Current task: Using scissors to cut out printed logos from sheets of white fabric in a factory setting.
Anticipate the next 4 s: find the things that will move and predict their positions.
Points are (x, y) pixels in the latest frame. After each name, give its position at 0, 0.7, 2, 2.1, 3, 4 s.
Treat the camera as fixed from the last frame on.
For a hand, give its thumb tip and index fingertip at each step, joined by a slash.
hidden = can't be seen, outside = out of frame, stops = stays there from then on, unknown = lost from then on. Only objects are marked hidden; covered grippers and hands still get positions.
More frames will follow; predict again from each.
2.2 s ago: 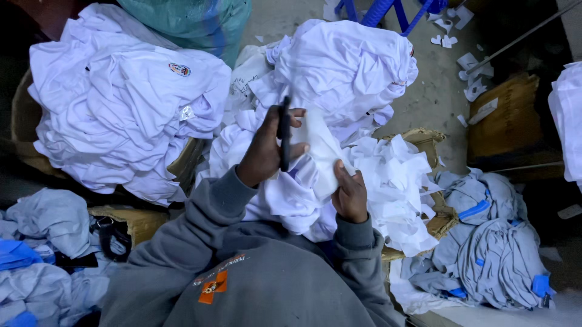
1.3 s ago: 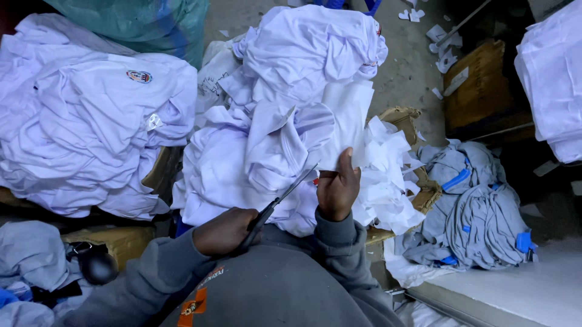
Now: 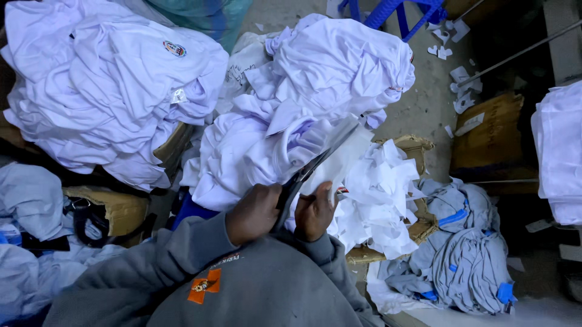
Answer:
black-handled scissors: (303, 174) (269, 192) (279, 177) (277, 177) (279, 193) (277, 183)
white shirt with round logo: (291, 145) (302, 152) (303, 149) (307, 148) (303, 148) (298, 145)
white backing sheet: (338, 159) (356, 169) (350, 188) (354, 185) (344, 178) (327, 190)
left hand: (285, 203)/(276, 204) (232, 214)/(231, 203) (238, 184)/(237, 176) (235, 179)/(232, 172) (249, 214)/(247, 211) (243, 204)/(235, 195)
right hand: (329, 185)/(321, 176) (334, 185)/(342, 171) (331, 195)/(327, 180) (379, 173)/(347, 161) (344, 181)/(342, 175) (306, 205)/(319, 183)

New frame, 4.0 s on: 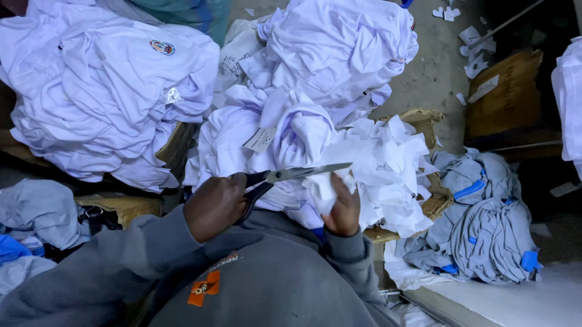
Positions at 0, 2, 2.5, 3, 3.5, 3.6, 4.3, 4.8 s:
black-handled scissors: (278, 175) (287, 178) (280, 195) (292, 188) (292, 187) (293, 186) (269, 139) (243, 116)
white shirt with round logo: (296, 134) (304, 138) (342, 147) (318, 144) (309, 142) (308, 144) (304, 161) (294, 134)
white backing sheet: (330, 177) (338, 175) (376, 198) (344, 190) (329, 195) (319, 200) (404, 153) hidden
left hand: (246, 200)/(237, 192) (252, 195)/(247, 187) (249, 218)/(249, 206) (263, 215)/(259, 211) (264, 212)/(260, 210) (266, 214)/(263, 213) (261, 175)/(255, 174) (246, 160)/(243, 156)
right hand: (310, 195)/(321, 171) (355, 168)/(328, 159) (374, 176)/(371, 171) (347, 166)/(347, 168) (324, 182)/(324, 176) (315, 185)/(318, 176) (406, 154)/(423, 158) (324, 109)/(329, 93)

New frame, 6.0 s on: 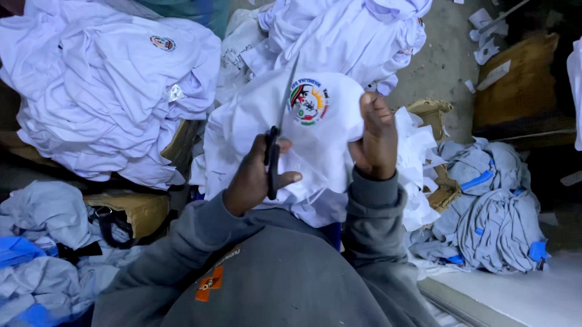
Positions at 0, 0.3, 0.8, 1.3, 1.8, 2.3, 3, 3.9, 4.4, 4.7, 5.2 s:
black-handled scissors: (276, 132) (261, 118) (295, 132) (285, 129) (340, 169) (272, 103) (267, 110) (250, 107) (264, 106) (265, 92) (312, 137)
white shirt with round logo: (300, 132) (278, 161) (273, 149) (257, 161) (259, 179) (277, 186) (268, 187) (283, 190) (296, 186) (295, 179) (280, 159)
white backing sheet: hidden hidden hidden hidden hidden (329, 157) (321, 155) (330, 137) (329, 135) (327, 132) (338, 139)
left hand: (300, 174)/(284, 146) (284, 159)/(277, 149) (317, 175)/(298, 145) (299, 163)/(288, 145) (327, 208)/(328, 194) (285, 148)/(279, 135) (288, 149)/(275, 139) (286, 147)/(275, 125) (281, 132)/(278, 118) (285, 126)/(277, 111) (318, 161)/(313, 156)
right hand: (361, 97)/(351, 103) (320, 141)/(314, 116) (309, 149)/(313, 144) (300, 167)/(289, 159) (303, 149)/(296, 147) (352, 162)/(345, 165) (365, 183)/(359, 181) (382, 163)/(386, 166) (378, 157)/(417, 136) (351, 139)/(350, 136) (356, 151)/(347, 143)

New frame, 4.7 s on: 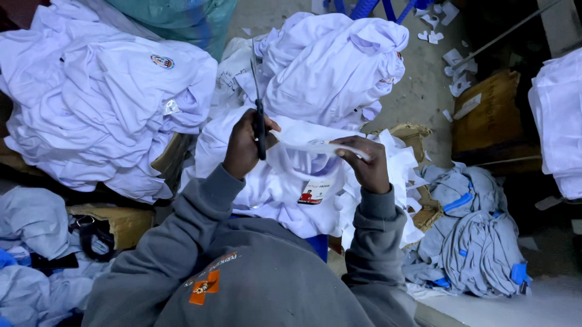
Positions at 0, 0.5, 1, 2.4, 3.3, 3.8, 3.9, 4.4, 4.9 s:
black-handled scissors: (259, 104) (302, 148) (282, 115) (292, 176) (280, 174) (286, 179) (285, 180) (283, 179) (273, 189)
white shirt with round logo: (286, 177) (272, 162) (273, 165) (261, 155) (266, 154) (261, 154) (261, 155) (269, 153) (271, 158)
white backing sheet: (316, 143) (326, 150) (335, 145) (330, 137) (336, 147) (330, 153) (330, 154) (333, 157) (346, 161)
left hand: (277, 137)/(270, 122) (308, 171)/(303, 166) (301, 155)/(295, 152) (282, 204)/(275, 203) (259, 204)/(252, 191) (270, 210)/(265, 207) (267, 210)/(262, 208) (259, 206)/(253, 198) (245, 207)/(240, 194)
right hand: (338, 149)/(337, 147) (343, 161)/(335, 154) (340, 177)/(333, 167) (314, 168)/(314, 171) (329, 161)/(327, 153) (315, 172)/(314, 165) (314, 176)/(314, 168) (326, 169)/(322, 159) (337, 176)/(334, 164)

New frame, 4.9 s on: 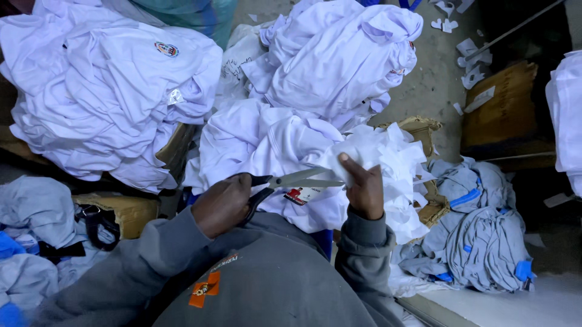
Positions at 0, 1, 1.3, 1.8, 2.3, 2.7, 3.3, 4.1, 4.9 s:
black-handled scissors: (278, 182) (295, 184) (294, 182) (280, 181) (290, 189) (290, 185) (284, 177) (282, 187) (284, 180)
white shirt with round logo: (277, 150) (278, 148) (278, 148) (286, 149) (287, 149) (285, 145) (289, 148) (301, 139) (293, 139)
white backing sheet: (355, 154) (339, 174) (348, 173) (355, 168) (376, 164) (357, 171) (352, 175) (373, 168) (337, 187)
left hand: (250, 199)/(245, 185) (273, 209)/(266, 211) (266, 202)/(259, 198) (247, 184)/(241, 176) (261, 215)/(261, 204) (263, 210)/(256, 210) (248, 195)/(247, 184) (256, 210)/(253, 205) (257, 210)/(254, 203)
right hand: (345, 169)/(342, 157) (326, 180)/(329, 167) (339, 187)/(336, 174) (383, 171)/(354, 151) (349, 170)/(357, 156) (333, 175)/(337, 160) (375, 160)/(339, 146) (345, 175)/(346, 159) (315, 179)/(318, 169)

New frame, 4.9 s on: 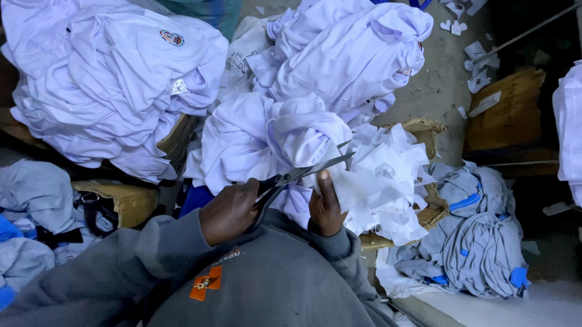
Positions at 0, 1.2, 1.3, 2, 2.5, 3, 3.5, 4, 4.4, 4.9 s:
black-handled scissors: (287, 177) (285, 173) (285, 171) (316, 123) (337, 82) (222, 41) (282, 116) (291, 120) (283, 121) (306, 133)
white shirt with round logo: (300, 136) (292, 135) (293, 133) (292, 127) (293, 98) (369, 20) (356, 46) stops
white shirt with round logo: hidden hidden hidden (291, 170) (291, 170) (291, 170) (294, 158) (308, 159) (301, 157) (303, 156)
white backing sheet: (341, 186) (312, 195) (311, 191) (403, 165) hidden hidden hidden hidden hidden hidden
left hand: (259, 206)/(256, 198) (266, 205)/(262, 206) (266, 203)/(261, 205) (303, 147)/(296, 131) (327, 101)/(321, 85) (246, 78)/(234, 66) (282, 157)/(279, 150) (298, 152)/(287, 140) (277, 151)/(268, 143) (300, 162)/(290, 158)
right hand: (319, 177)/(323, 168) (297, 165)/(309, 147) (295, 167)/(310, 147) (389, 180)/(424, 187) (299, 114)/(325, 79) (440, 21)/(436, 30) (339, 153)/(334, 157) (367, 140)/(371, 139) (378, 147)/(385, 146) (310, 148)/(317, 151)

